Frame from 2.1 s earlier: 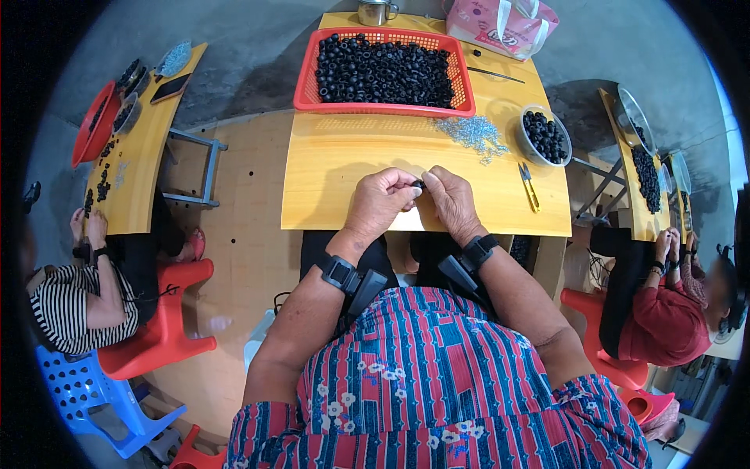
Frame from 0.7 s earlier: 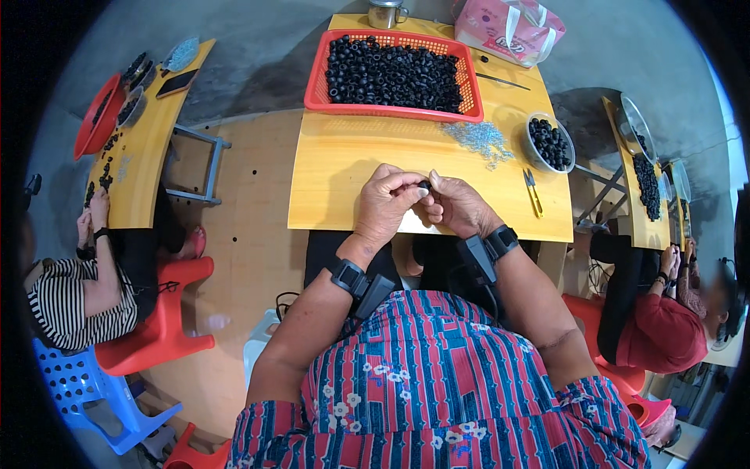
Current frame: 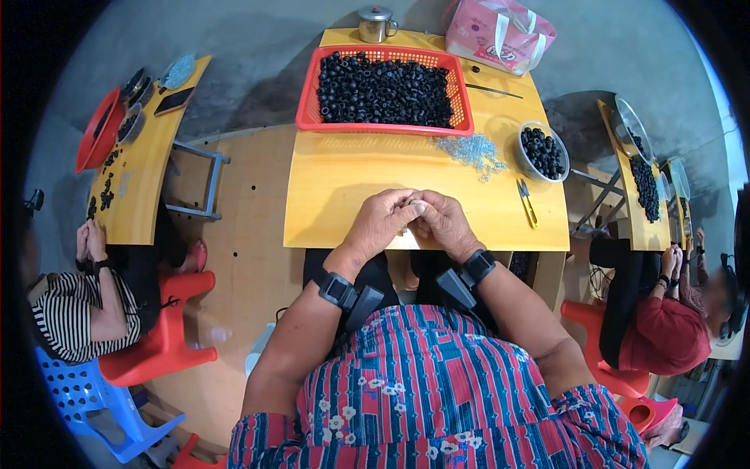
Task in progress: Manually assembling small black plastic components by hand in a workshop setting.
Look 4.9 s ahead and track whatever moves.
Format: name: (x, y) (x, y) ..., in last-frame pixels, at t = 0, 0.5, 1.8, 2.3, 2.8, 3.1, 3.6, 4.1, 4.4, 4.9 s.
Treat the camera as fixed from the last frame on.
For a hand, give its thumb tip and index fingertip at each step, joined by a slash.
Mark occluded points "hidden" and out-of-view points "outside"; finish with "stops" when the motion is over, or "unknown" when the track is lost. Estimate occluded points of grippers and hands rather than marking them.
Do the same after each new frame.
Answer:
small black plastic component: (418, 201) (419, 199) (414, 201) (433, 195) (454, 188) hidden hidden hidden hidden hidden
left hand: (420, 207)/(418, 196) (414, 205)/(419, 194) (417, 209)/(417, 193) (418, 208)/(420, 197) (398, 203)/(402, 185) (399, 208)/(405, 190) (401, 212)/(411, 196) (394, 210)/(409, 201) stops
right hand: (416, 201)/(406, 208) (428, 188)/(416, 202) (414, 203)/(408, 205) (415, 202)/(407, 209) (467, 177)/(453, 183) (536, 152)/(531, 160) (539, 148)/(534, 151) (414, 106)/(417, 109) (383, 119)/(374, 111) (376, 126)/(364, 122)

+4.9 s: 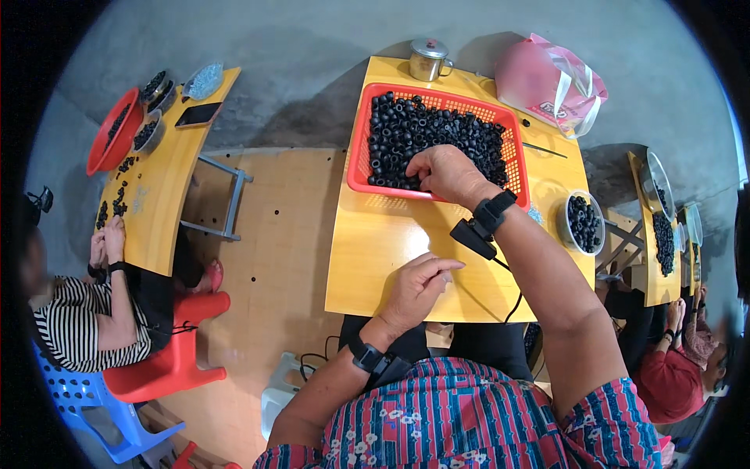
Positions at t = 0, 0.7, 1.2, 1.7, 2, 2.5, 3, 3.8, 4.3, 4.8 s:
round black plastic cap: hidden (417, 176) (459, 207) (458, 264) (446, 260) (451, 264) (448, 269) (447, 268) (448, 268) (455, 268)
left hand: (441, 277)/(456, 268) (441, 274)/(455, 263) (437, 264)/(442, 248) (455, 271)/(458, 254) (441, 262)/(447, 251) (444, 266)/(444, 253) (445, 268)/(444, 255) (445, 272)/(445, 261) (446, 273)/(447, 262) (454, 273)/(456, 262)
right hand: (426, 181)/(413, 174) (425, 176)/(420, 170) (466, 215)/(459, 205) (465, 272)/(462, 273) (460, 273)/(459, 258) (454, 275)/(453, 258) (448, 276)/(448, 265) (522, 256)/(525, 252) (519, 258)/(519, 255) (478, 265)/(480, 262)

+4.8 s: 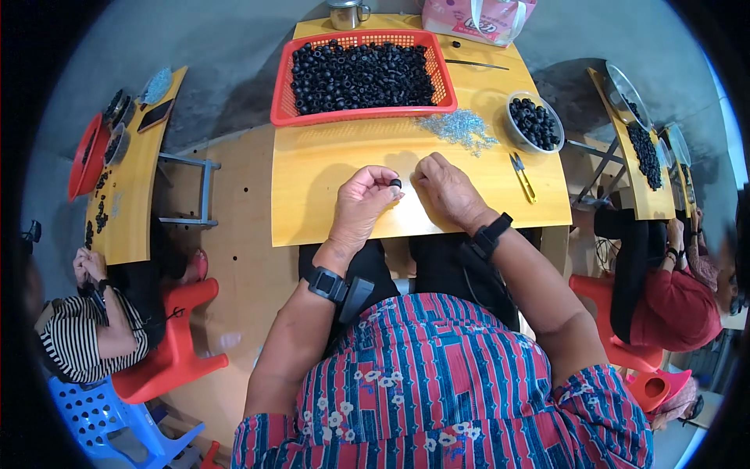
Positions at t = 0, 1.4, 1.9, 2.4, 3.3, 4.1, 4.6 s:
round black plastic cap: (395, 184) (371, 180) (384, 185) (383, 186) hidden (386, 195) (385, 190)
left hand: (395, 190)/(394, 178) (370, 184)/(367, 172) (382, 190)/(382, 178) (378, 191)/(379, 179) (383, 196)/(379, 183) (388, 205)/(383, 190) (388, 199)/(382, 184)
right hand: (424, 181)/(425, 177) (399, 194)/(401, 185) (398, 188)/(400, 180) (387, 180)/(390, 185) (379, 179)/(386, 185) (421, 113)/(414, 104) (419, 110)/(414, 102)

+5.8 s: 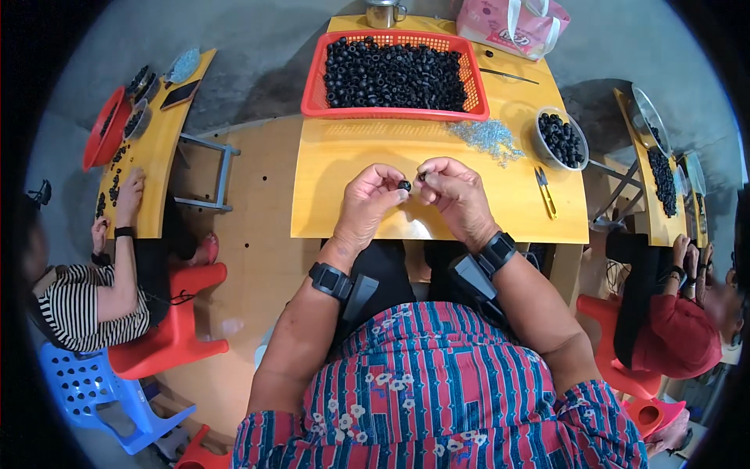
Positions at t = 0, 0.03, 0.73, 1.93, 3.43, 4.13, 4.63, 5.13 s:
small black plastic ring: (422, 177) (420, 177) (418, 181) (416, 184) (415, 186) (417, 190) (416, 191) hidden
left hand: (402, 193)/(400, 179) (402, 193)/(400, 179) (407, 194)/(404, 180) (408, 195)/(403, 176) (411, 197)/(405, 177) (414, 200)/(409, 183) (414, 199)/(411, 183) (418, 197)/(422, 170)
right hand: (431, 176)/(423, 169) (430, 177)/(421, 169) (422, 181)/(414, 175) (421, 188)/(412, 181) (420, 182)/(412, 179) (423, 183)/(414, 198) (421, 184)/(412, 200) (417, 191)/(410, 192)

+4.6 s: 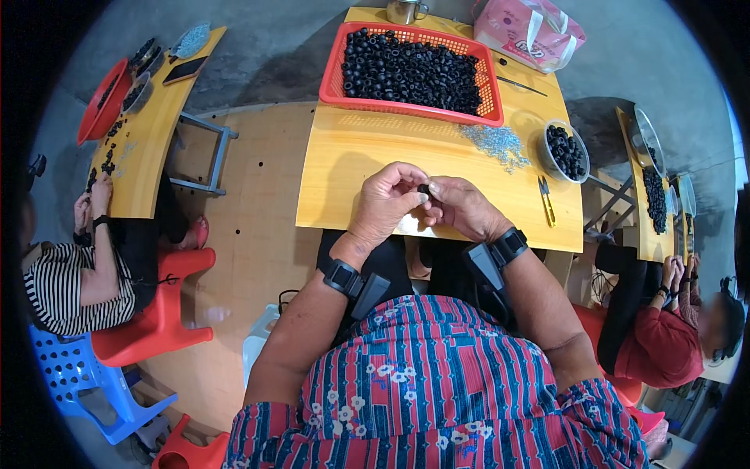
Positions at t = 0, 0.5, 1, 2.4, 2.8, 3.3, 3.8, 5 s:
left hand: (423, 197)/(422, 180) (429, 195)/(432, 169) (429, 195)/(431, 170) (431, 195)/(434, 175) (424, 187)/(425, 178) (424, 186)/(422, 181) (423, 186)/(420, 181) (426, 191)/(426, 188)
right hand: (433, 182)/(421, 197) (427, 189)/(419, 189) (428, 191)/(419, 190) (446, 175)/(431, 189) (439, 175)/(430, 187) (438, 175)/(429, 176) (433, 178)/(427, 178) (436, 184)/(441, 189)

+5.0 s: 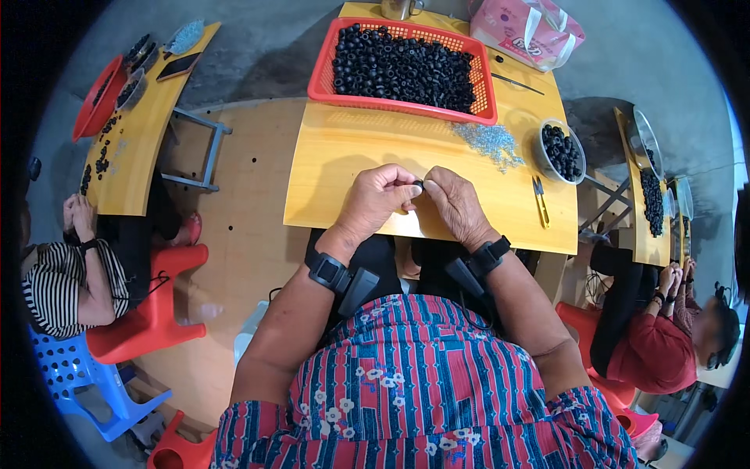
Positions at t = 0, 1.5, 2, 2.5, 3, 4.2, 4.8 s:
left hand: (416, 190)/(417, 187) (410, 187)/(410, 182) (409, 186)/(412, 177) (423, 198)/(421, 172) (421, 199)/(423, 175) (409, 205)/(420, 181) (413, 207)/(424, 187)
right hand: (427, 183)/(431, 188) (427, 177)/(424, 190) (427, 174)/(414, 186) (417, 188)/(409, 184) (413, 192)/(406, 186) (533, 137)/(535, 132) (453, 99)/(444, 94)

